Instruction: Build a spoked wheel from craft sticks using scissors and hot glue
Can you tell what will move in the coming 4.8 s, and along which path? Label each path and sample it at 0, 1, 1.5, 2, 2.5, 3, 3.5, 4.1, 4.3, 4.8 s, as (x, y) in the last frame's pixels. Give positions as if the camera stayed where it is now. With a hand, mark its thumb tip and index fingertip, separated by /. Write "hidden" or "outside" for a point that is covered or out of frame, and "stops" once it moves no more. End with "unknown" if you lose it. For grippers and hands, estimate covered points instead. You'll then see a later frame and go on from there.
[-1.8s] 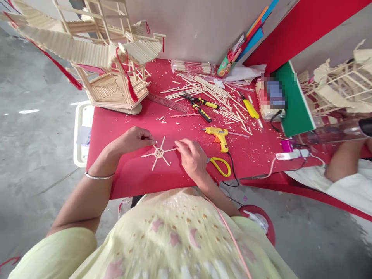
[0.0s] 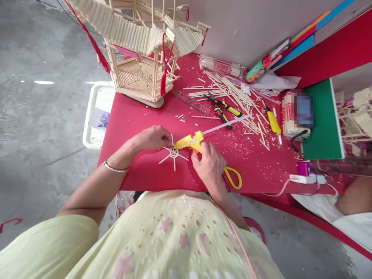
yellow hot glue gun: (192, 143) (194, 142) (195, 142) (224, 144) stops
right hand: (197, 151)/(200, 144) (199, 151)/(202, 144) (200, 151)/(203, 144) (218, 152)/(225, 147) (187, 156)/(186, 157) stops

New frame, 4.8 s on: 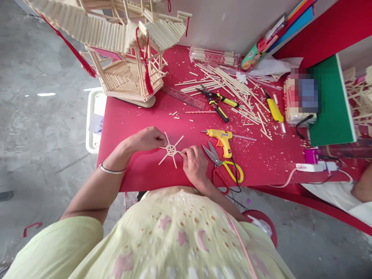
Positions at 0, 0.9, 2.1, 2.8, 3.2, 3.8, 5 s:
six-spoked wooden stick wheel: (171, 150) (172, 149) (174, 147) (174, 147) (178, 147) (179, 150) (178, 146)
scissors with red and yellow handles: (223, 165) (223, 165) (223, 165) (271, 178) (275, 165) (274, 157) (274, 157)
left hand: (164, 145)/(162, 149) (165, 140)/(162, 144) (165, 145)/(164, 143) (166, 145)/(162, 142) (168, 147)/(164, 142) (170, 154)/(166, 151) (170, 139)/(168, 138)
right hand: (184, 154)/(182, 154) (185, 153)/(183, 153) (221, 177)/(227, 159) (266, 192)/(265, 175) (276, 174)/(281, 166) (234, 164)/(236, 154) (224, 153)/(226, 148)

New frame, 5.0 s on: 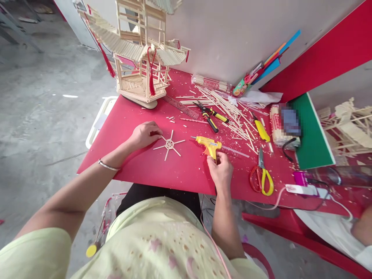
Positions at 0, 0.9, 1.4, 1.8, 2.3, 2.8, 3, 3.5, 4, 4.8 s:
short wooden stick piece: hidden (171, 115) (165, 138) (166, 137) (168, 139) hidden hidden hidden (167, 133) (186, 137)
left hand: (162, 136)/(162, 135) (167, 116)/(168, 116) (163, 141)/(165, 141) (161, 140)/(165, 140) (169, 140)/(167, 141) (171, 140)/(168, 141) (173, 141)/(168, 142) (169, 142)/(167, 144) (168, 136)/(165, 135) (189, 141)/(185, 137)
right hand: (210, 157)/(214, 154) (212, 156)/(220, 151) (210, 157)/(217, 152) (211, 158)/(218, 152) (185, 155)/(185, 151) (178, 155)/(178, 155) (178, 155)/(178, 156) (178, 156)/(178, 156) (196, 161)/(196, 156) (259, 176)/(272, 173)

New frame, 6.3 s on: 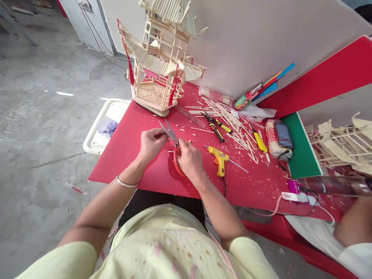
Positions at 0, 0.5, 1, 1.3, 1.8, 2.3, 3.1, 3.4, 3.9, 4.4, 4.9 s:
scissors with red and yellow handles: (177, 146) (182, 150) (191, 149) (186, 151) (184, 152) (188, 150) (183, 153) (181, 151) (178, 149) (188, 148) (251, 199)
short wooden stick piece: (166, 136) (171, 133) (173, 133) (172, 134) (176, 142) (175, 138) (173, 142) (171, 140) (169, 140) (171, 134) (179, 142)
left hand: (167, 137)/(171, 134) (175, 135)/(172, 132) (175, 134)/(170, 133) (172, 133)/(169, 132) (179, 141)/(176, 140) (175, 138)/(174, 138) (176, 139)/(173, 138) (174, 138)/(170, 137) (172, 137)/(169, 135) (175, 136)/(171, 134) (183, 142)/(177, 144)
right hand: (177, 150)/(178, 141) (182, 151)/(181, 146) (188, 153)/(192, 143) (185, 155)/(188, 144) (184, 157)/(186, 145) (186, 155)/(190, 144) (180, 157)/(183, 145) (179, 156)/(182, 143) (179, 152)/(179, 142) (187, 150)/(187, 145) (247, 201)/(254, 194)

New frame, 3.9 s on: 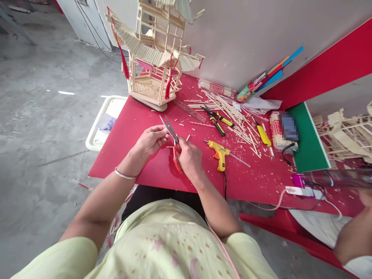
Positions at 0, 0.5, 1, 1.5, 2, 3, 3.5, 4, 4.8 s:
yellow hot glue gun: (220, 152) (220, 152) (220, 152) (220, 152) (218, 151) (216, 145) stops
scissors with red and yellow handles: (177, 144) (186, 143) (252, 193) (251, 180) stops
short wooden stick piece: (167, 134) (168, 128) (177, 136) (181, 142) (181, 143) hidden hidden hidden hidden
left hand: (170, 132)/(167, 130) (172, 130)/(169, 129) (180, 137)/(175, 139) (183, 145)/(182, 144) (184, 144)/(180, 144) stops
right hand: (177, 146)/(177, 137) (185, 144)/(186, 139) (248, 196)/(256, 188) (252, 178)/(251, 169) (218, 162)/(218, 162) (188, 157)/(186, 153) stops

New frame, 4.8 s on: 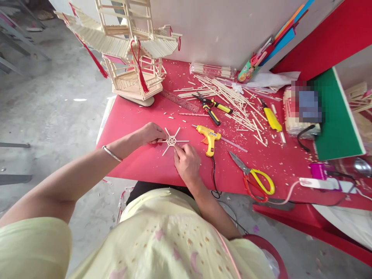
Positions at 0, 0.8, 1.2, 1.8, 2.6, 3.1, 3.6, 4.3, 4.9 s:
short wooden stick piece: hidden hidden hidden hidden hidden (166, 139) (175, 140) (186, 138) (188, 137)
left hand: (169, 139)/(164, 140) (170, 138)/(164, 140) (169, 138)/(164, 140) (169, 137)/(164, 140) (167, 134)/(160, 137) (169, 135)/(162, 139) (177, 141)/(179, 137) (186, 137)/(183, 134) (189, 137)/(186, 136)
right hand: (177, 151)/(174, 147) (176, 151)/(174, 146) (176, 150)/(175, 146) (176, 150)/(175, 146) (176, 149)/(176, 144) (170, 142)/(169, 136) (180, 141)/(180, 141) (238, 155)/(237, 146) (249, 179)/(262, 169)

